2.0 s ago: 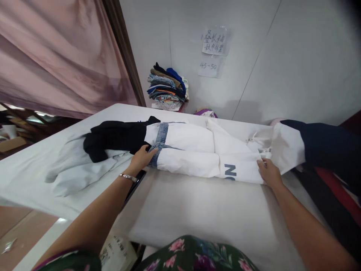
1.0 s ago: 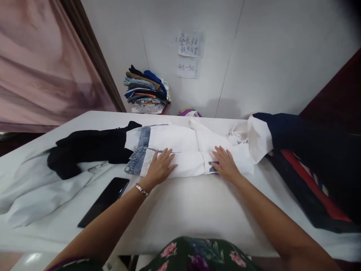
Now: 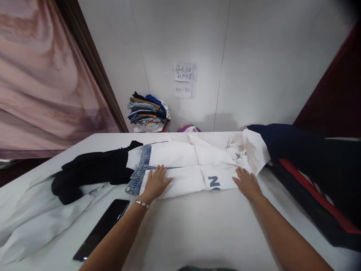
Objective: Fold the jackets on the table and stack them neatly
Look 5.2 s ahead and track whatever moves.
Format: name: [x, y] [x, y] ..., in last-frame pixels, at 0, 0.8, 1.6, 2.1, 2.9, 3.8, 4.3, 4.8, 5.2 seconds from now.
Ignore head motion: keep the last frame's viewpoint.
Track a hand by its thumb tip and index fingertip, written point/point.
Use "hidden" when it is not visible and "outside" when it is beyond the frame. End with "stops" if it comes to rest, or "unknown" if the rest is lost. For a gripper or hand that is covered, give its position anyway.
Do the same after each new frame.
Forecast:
left hand: [170, 179]/[167, 170] [153, 174]/[153, 170] [162, 167]/[158, 171] [160, 168]/[160, 169] [188, 151]/[189, 150] [204, 143]/[204, 144] [199, 129]/[196, 129] [191, 169]/[190, 172] [172, 199]/[174, 189]
right hand: [235, 178]/[235, 171] [236, 178]/[237, 172] [236, 178]/[237, 172] [233, 177]/[229, 170] [219, 183]/[216, 175] [217, 183]/[216, 174] [220, 179]/[220, 168] [222, 179]/[221, 171] [224, 180]/[222, 176]

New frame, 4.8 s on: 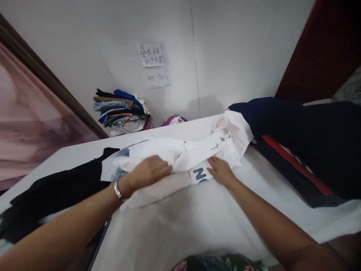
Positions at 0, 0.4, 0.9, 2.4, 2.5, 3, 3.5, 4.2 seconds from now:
left hand: [169, 170]/[170, 172] [156, 204]/[159, 193] [143, 182]/[140, 185] [132, 175]/[133, 179] [132, 174]/[132, 179] [131, 174]/[133, 180] [131, 174]/[132, 180] [130, 174]/[132, 177]
right hand: [209, 168]/[207, 160] [211, 168]/[209, 164] [211, 168]/[209, 164] [217, 157]/[217, 160] [202, 153]/[200, 155] [176, 157]/[179, 157] [176, 141]/[177, 143] [193, 163]/[192, 155]

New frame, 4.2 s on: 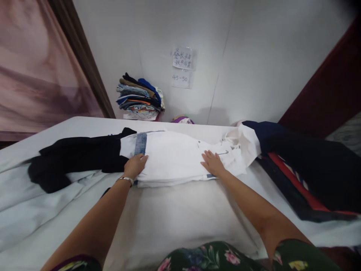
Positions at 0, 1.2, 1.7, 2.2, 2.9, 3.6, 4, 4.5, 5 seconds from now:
white hooded jacket with denim trim: [193, 157] [192, 157] [195, 160] [205, 179] [207, 183] [207, 181] [206, 178] [196, 181] [202, 179]
left hand: [147, 156]/[146, 159] [147, 180]/[159, 169] [145, 182]/[160, 171] [148, 216]/[166, 202] [151, 231]/[167, 208] [134, 192]/[135, 181] [140, 187]/[140, 176] [162, 189]/[163, 177] [163, 190]/[163, 178]
right hand: [203, 161]/[202, 154] [239, 160]/[240, 162] [247, 166]/[247, 164] unknown

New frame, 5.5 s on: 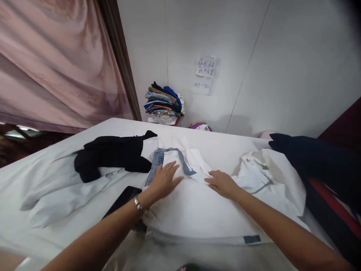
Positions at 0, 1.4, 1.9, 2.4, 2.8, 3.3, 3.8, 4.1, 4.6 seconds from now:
white hooded jacket with denim trim: [217, 199] [212, 189] [212, 189] [214, 190] stops
left hand: [180, 177]/[179, 167] [175, 155]/[177, 154] [176, 155]/[177, 152] [204, 176]/[203, 169] stops
right hand: [210, 183]/[205, 180] [246, 124]/[246, 125] [273, 159]/[278, 156] [297, 152]/[293, 149] [289, 139]/[282, 134] [350, 165]/[352, 156] [234, 158]/[236, 157] [232, 165]/[232, 166] [232, 166]/[234, 166]

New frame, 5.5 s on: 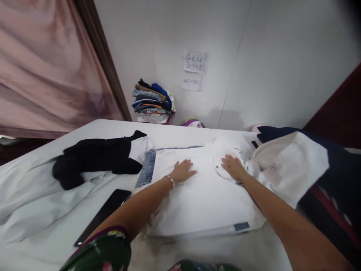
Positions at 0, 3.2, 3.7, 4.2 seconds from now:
white hooded jacket with denim trim: [210, 187] [217, 196] [215, 197] [213, 201]
left hand: [196, 171]/[193, 164] [156, 188]/[162, 190] [155, 199]/[164, 191] [230, 219]/[231, 216]

